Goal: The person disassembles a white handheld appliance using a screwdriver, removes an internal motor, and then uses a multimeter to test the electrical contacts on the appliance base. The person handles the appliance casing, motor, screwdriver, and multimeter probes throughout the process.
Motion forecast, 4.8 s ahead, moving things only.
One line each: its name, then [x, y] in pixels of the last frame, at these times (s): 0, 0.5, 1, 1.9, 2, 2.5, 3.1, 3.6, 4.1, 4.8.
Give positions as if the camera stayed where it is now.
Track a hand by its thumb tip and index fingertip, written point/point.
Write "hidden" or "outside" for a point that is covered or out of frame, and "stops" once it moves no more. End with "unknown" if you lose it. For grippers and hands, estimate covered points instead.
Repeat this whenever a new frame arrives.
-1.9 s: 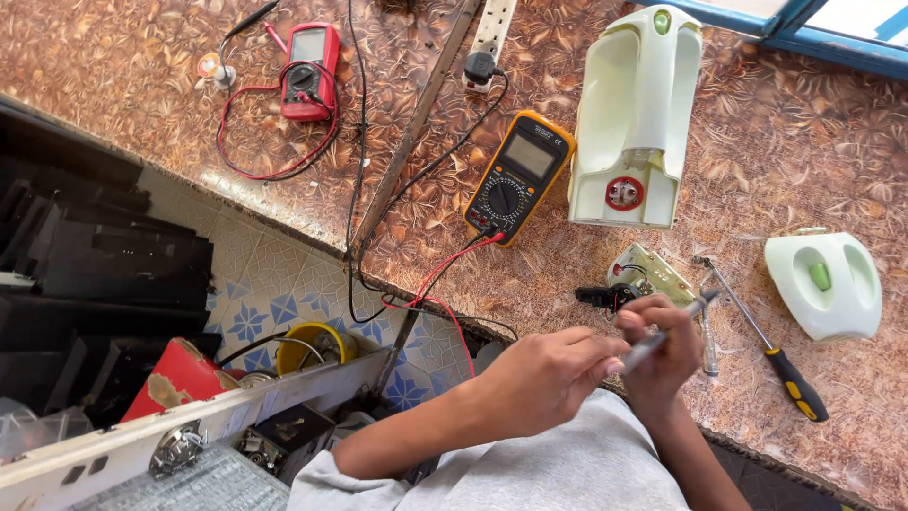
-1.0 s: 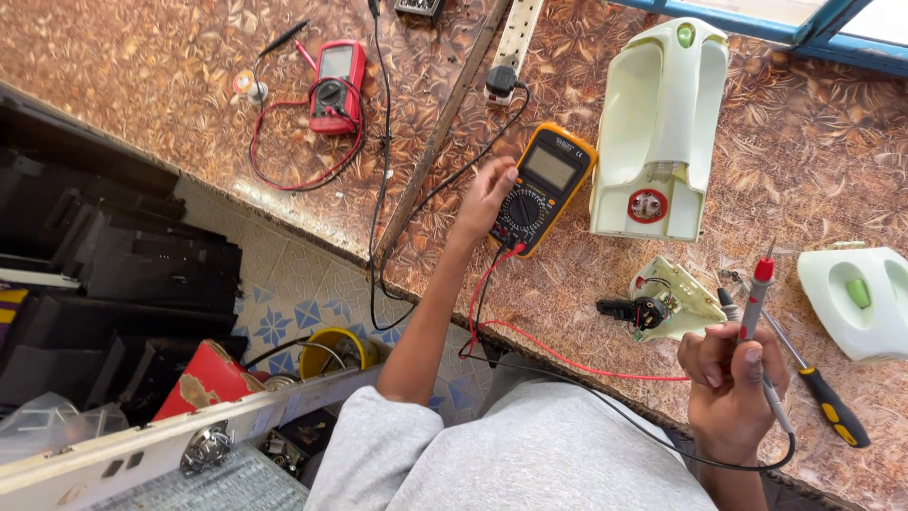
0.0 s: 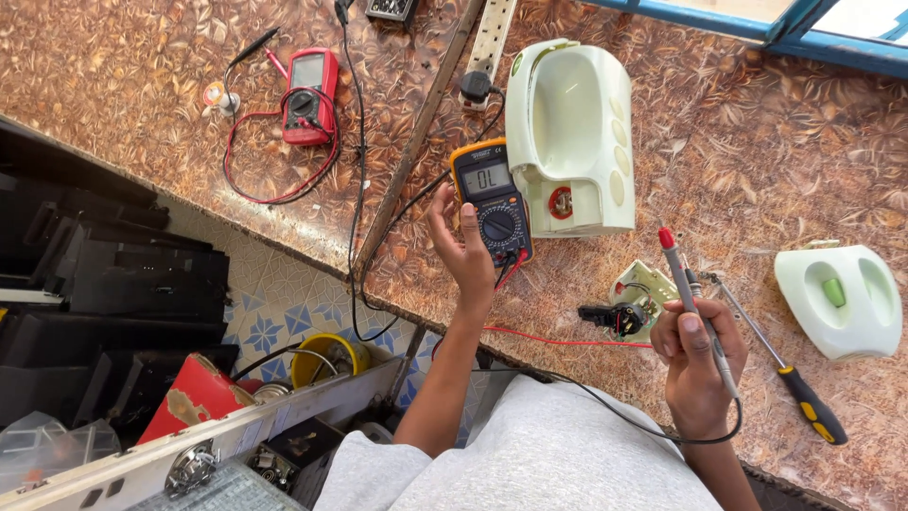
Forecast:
white plastic kettle body: [570, 139] [575, 137] [554, 120] stops
red-tipped multimeter probe: [677, 273] [645, 194] [632, 174] [530, 283] [531, 291] [532, 295] [525, 285] [504, 233] [509, 224] [508, 221]
black-tipped multimeter probe: [717, 348] [676, 252] [663, 229] [643, 335] [649, 325] [630, 317] [620, 300] [619, 217] stops
left hand: [464, 207]/[448, 187] [549, 83]/[508, 54] [551, 58]/[498, 32] [537, 276]/[548, 289] [526, 279]/[547, 301] [526, 284]/[550, 309] [519, 272]/[548, 263] [525, 218]/[521, 200] [528, 207]/[527, 192] [528, 205]/[522, 187]
right hand: [687, 318]/[673, 312] [652, 232]/[653, 237] [639, 210]/[641, 216] [640, 348]/[598, 296] [649, 321]/[607, 281] [617, 307]/[587, 300] [608, 289]/[578, 286] [593, 197]/[607, 186] [587, 198]/[596, 195] [585, 197]/[587, 194]

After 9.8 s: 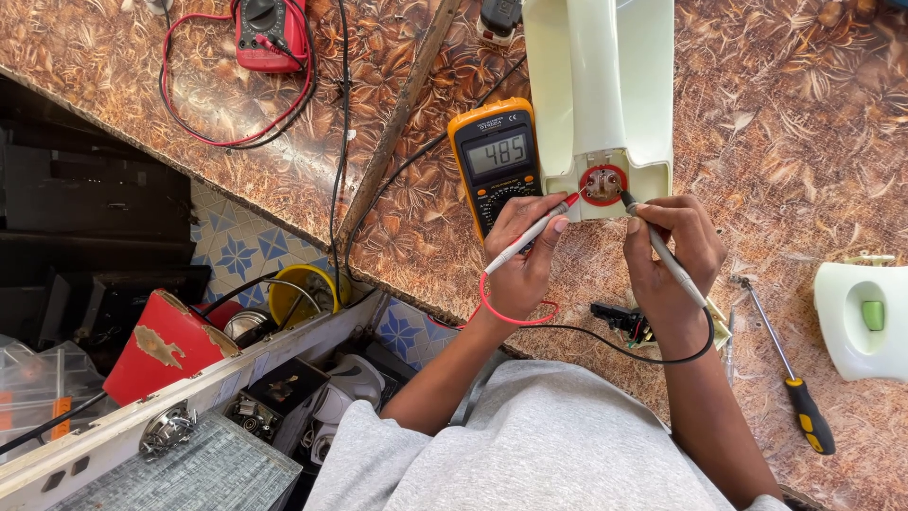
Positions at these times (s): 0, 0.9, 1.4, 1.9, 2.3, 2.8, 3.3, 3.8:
red-tipped multimeter probe: [532, 233] [533, 233] [532, 234] [532, 233] [532, 233] [532, 233] [533, 233] [519, 257]
black-tipped multimeter probe: [664, 250] [666, 251] [666, 250] [666, 250] [666, 250] [666, 250] [665, 250] [664, 298]
left hand: [561, 217]/[563, 194] [561, 218]/[563, 195] [560, 219]/[563, 194] [560, 218]/[562, 195] [561, 218]/[563, 195] [561, 218]/[563, 195] [561, 218]/[563, 195] [546, 240]/[547, 215]
right hand: [638, 210]/[637, 209] [639, 211]/[638, 209] [641, 213]/[640, 209] [640, 213]/[639, 208] [642, 212]/[639, 208] [640, 212]/[640, 207] [640, 212]/[639, 209] [638, 259]/[639, 270]

